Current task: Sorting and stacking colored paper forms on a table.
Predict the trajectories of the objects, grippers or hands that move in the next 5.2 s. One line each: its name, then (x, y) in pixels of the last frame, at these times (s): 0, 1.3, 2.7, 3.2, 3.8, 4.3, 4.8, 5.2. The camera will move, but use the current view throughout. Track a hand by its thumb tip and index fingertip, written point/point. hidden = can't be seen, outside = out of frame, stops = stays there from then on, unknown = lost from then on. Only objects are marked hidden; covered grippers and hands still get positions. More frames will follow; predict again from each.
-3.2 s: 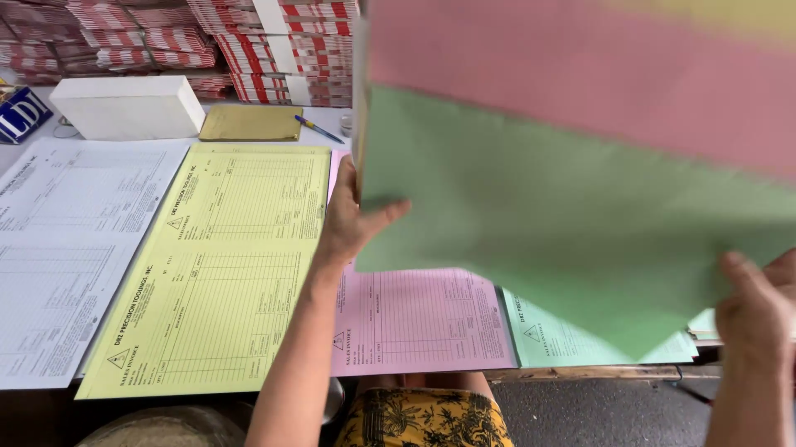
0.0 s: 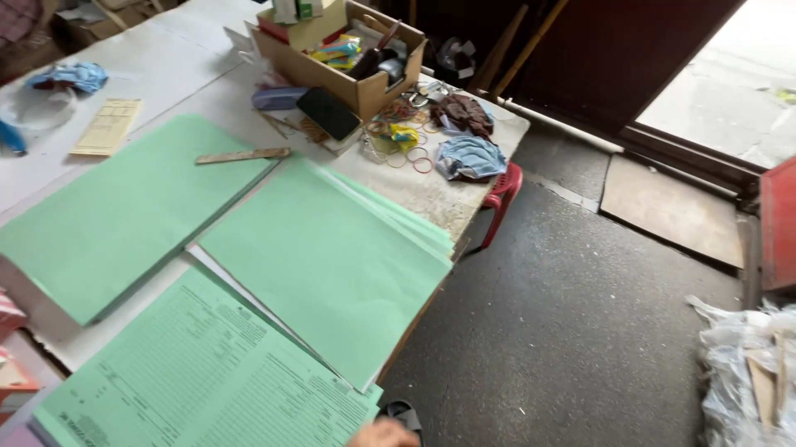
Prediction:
stack of collated colored forms with green back: (326, 261) (326, 261) (326, 261) (326, 261) (324, 251) (392, 236) (401, 195) (373, 237)
left hand: (395, 431)/(403, 407) (398, 335)/(387, 293) (431, 316)/(384, 290) (430, 319)/(383, 290) (408, 306)/(384, 292) (416, 322)/(409, 305) (296, 295)/(309, 272) (322, 315)/(290, 322)

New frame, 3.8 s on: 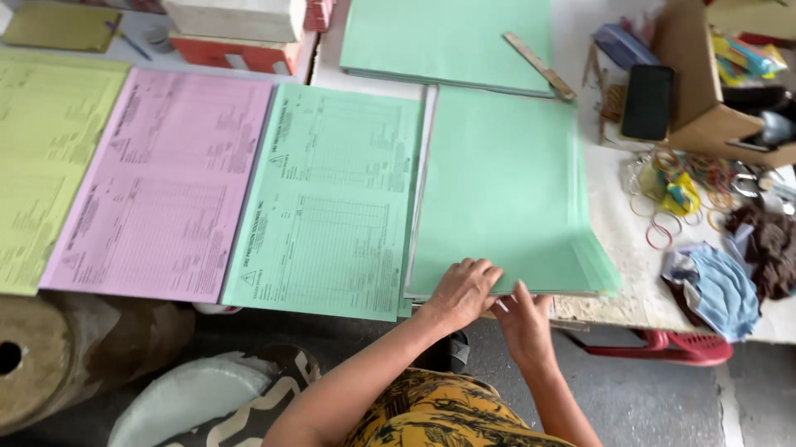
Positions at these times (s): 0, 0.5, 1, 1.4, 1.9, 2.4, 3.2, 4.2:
stack of collated colored forms with green back: (500, 192) (556, 246) (608, 231) (537, 229) (508, 234) (586, 172) (578, 211) (504, 236)
left hand: (495, 298)/(495, 268) (487, 313)/(498, 298) (451, 193)/(476, 192) (444, 226)/(422, 203) (435, 222)/(426, 234) (418, 224)/(410, 234) (440, 225)/(435, 214) (444, 212)/(458, 178)
right hand: (520, 284)/(533, 263) (633, 323)/(635, 310) unknown

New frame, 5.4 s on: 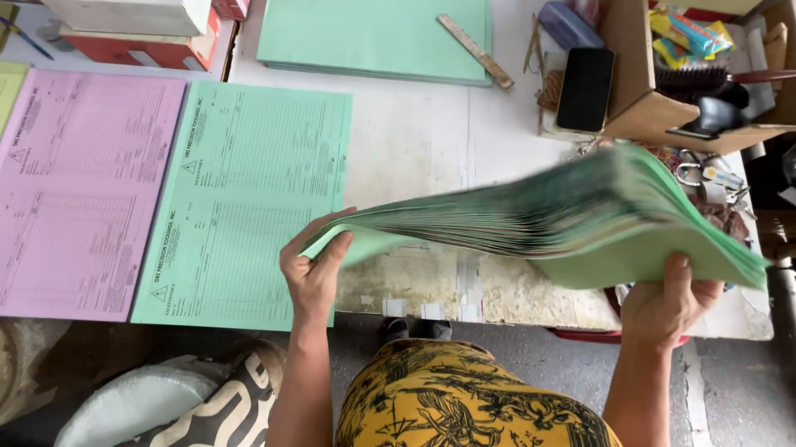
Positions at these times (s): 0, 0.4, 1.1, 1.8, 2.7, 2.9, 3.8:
stack of collated colored forms with green back: (535, 223) (502, 200) (491, 217) (469, 217) (445, 244) (444, 241) (500, 216)
left hand: (342, 243)/(343, 222) (342, 227)/(317, 177) (331, 228)/(312, 199) (336, 213)/(339, 196) (359, 243)/(366, 205) (359, 216)/(350, 204) (329, 225)/(307, 196)
right hand: (675, 264)/(686, 252) (667, 255)/(732, 221) (631, 239)/(661, 216) (580, 222)/(585, 201) (519, 243)/(540, 198) (521, 233)/(533, 210) (655, 244)/(679, 221)

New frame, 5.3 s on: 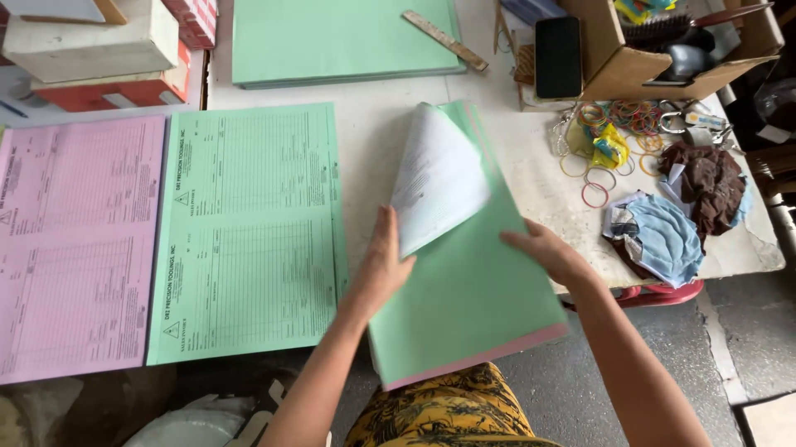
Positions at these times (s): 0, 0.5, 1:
stack of collated colored forms with green back: (458, 248) (452, 264) (434, 196)
left hand: (394, 245)/(384, 201) (402, 229)/(383, 202) (347, 187)/(357, 176)
right hand: (511, 229)/(507, 224) (468, 221)/(486, 184) (521, 193)/(510, 179)

